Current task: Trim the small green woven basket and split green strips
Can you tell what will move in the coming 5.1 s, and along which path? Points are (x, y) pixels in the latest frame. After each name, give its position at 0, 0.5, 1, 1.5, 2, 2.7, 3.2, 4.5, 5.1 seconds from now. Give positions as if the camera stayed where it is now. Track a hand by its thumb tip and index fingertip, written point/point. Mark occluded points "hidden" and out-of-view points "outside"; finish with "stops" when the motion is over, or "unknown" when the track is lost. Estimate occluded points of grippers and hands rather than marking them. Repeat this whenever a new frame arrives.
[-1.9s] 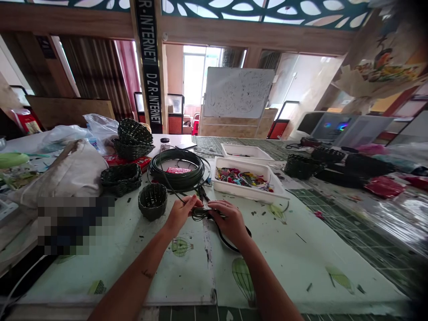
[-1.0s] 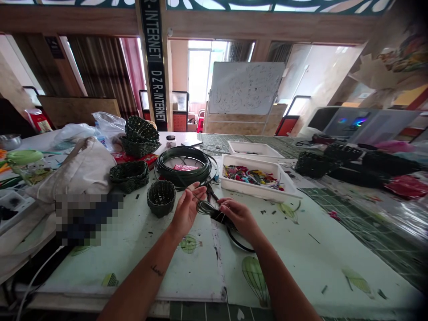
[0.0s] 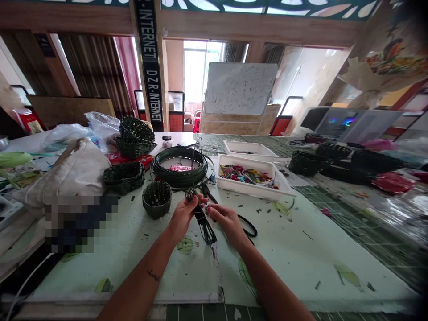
black binder clip: (200, 212) (205, 212) (206, 205) (249, 196) (255, 202) stops
long green weaving strip: (203, 218) (205, 219) (199, 211) (201, 215) (206, 215) (221, 232) (215, 233) (215, 231) (219, 243)
left hand: (197, 195)/(201, 196) (196, 195)/(197, 196) (190, 191)/(190, 195) (193, 193)/(193, 196) (200, 199)/(198, 193) (200, 199)/(200, 198) (213, 208)/(217, 198) (190, 191)/(192, 178) (214, 213)/(219, 216)
right hand: (207, 208)/(203, 209) (214, 204)/(209, 210) (215, 203)/(212, 203) (252, 191)/(256, 194) (218, 202)/(212, 204) (241, 193)/(240, 191) (222, 205)/(217, 201) (243, 192)/(237, 193) (239, 192)/(235, 193)

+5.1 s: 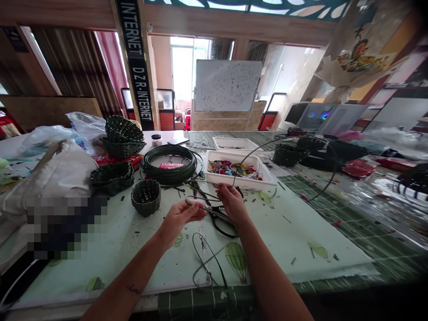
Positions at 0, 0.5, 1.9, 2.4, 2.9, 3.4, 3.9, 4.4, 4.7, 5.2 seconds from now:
long green weaving strip: (205, 232) (192, 223) (157, 224) (154, 200) (171, 226) (173, 226) (173, 225) (171, 225) (168, 243) (162, 256)
black-handled scissors: (217, 217) (217, 217) (217, 214) (231, 196) (208, 201) (208, 202) (207, 203) (207, 205) (216, 208) (214, 208)
left hand: (199, 204)/(204, 207) (176, 189)/(179, 192) (148, 168)/(151, 183) (141, 144)/(153, 152) (185, 161)/(184, 169) (194, 177)/(190, 186) (198, 181)/(193, 191) (195, 181)/(191, 190) (201, 232)/(199, 229) (164, 286)/(186, 240)
right hand: (223, 184)/(220, 185) (208, 191)/(203, 199) (218, 223)/(223, 215) (223, 191)/(225, 196) (214, 197)/(204, 215) (217, 198)/(200, 218) (214, 198)/(202, 220) (206, 201)/(209, 219) (214, 212)/(220, 212) (208, 205)/(209, 202)

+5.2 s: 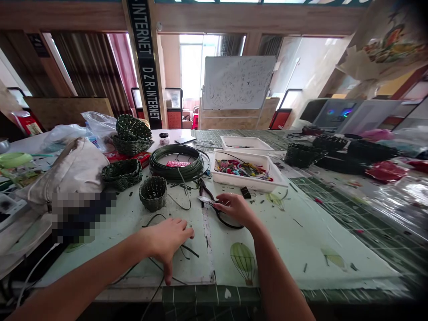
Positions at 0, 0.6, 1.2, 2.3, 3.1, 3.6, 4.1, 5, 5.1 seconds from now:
long green weaving strip: (167, 251) (169, 234) (222, 184) (266, 172) (267, 178) (244, 152) (227, 161) stops
black-handled scissors: (220, 208) (221, 209) (221, 209) (221, 209) (221, 209) (221, 209) (220, 208) (228, 206) (232, 200)
short green weaving strip: (184, 192) (184, 192) (189, 188) (182, 181) (174, 180) (175, 183) (166, 187) (167, 188) (171, 193)
left hand: (169, 280)/(191, 238) (180, 221)/(186, 225) (191, 188)/(191, 184) (190, 187)/(179, 173) (180, 188)/(182, 190) (192, 205)/(198, 201) (184, 194)/(190, 195) (186, 196)/(188, 199) (186, 199)/(185, 198)
right hand: (214, 204)/(216, 201) (219, 195)/(209, 200) (230, 186)/(217, 179) (264, 180)/(258, 177) (269, 176)/(262, 184) (262, 157)/(257, 163) (221, 198)/(226, 195) (223, 210)/(226, 205) (219, 203)/(225, 204)

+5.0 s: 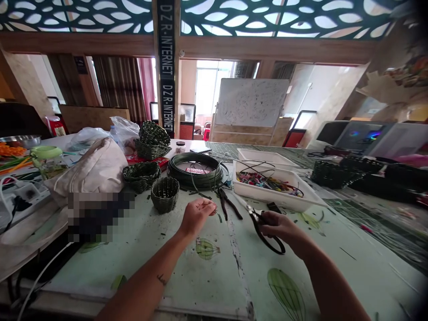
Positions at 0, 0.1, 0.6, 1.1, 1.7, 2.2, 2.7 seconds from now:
black-handled scissors: (260, 222) (267, 215) (223, 217) (227, 221) (225, 221) (228, 220) (231, 219)
short green weaving strip: (199, 192) (203, 197) (200, 193) (203, 195) (203, 200) (202, 197) (198, 196)
left hand: (215, 204)/(216, 208) (215, 207)/(213, 207) (208, 198)/(198, 194) (210, 204)/(208, 202) (213, 210)/(212, 212) (211, 209)/(211, 211) (208, 205)/(209, 205)
right hand: (255, 226)/(257, 221) (252, 217)/(257, 219) (205, 215)/(210, 222) (208, 221)/(212, 227) (208, 221)/(210, 226) (208, 221)/(210, 223) (208, 218)/(209, 219)

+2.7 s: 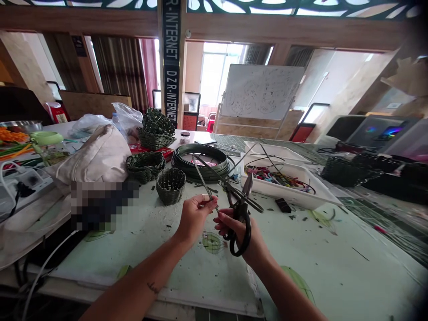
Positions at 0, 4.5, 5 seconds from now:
short green weaving strip: (207, 189) (231, 228) (232, 230)
left hand: (219, 199)/(219, 199) (247, 252)/(231, 260) (250, 256)/(242, 263)

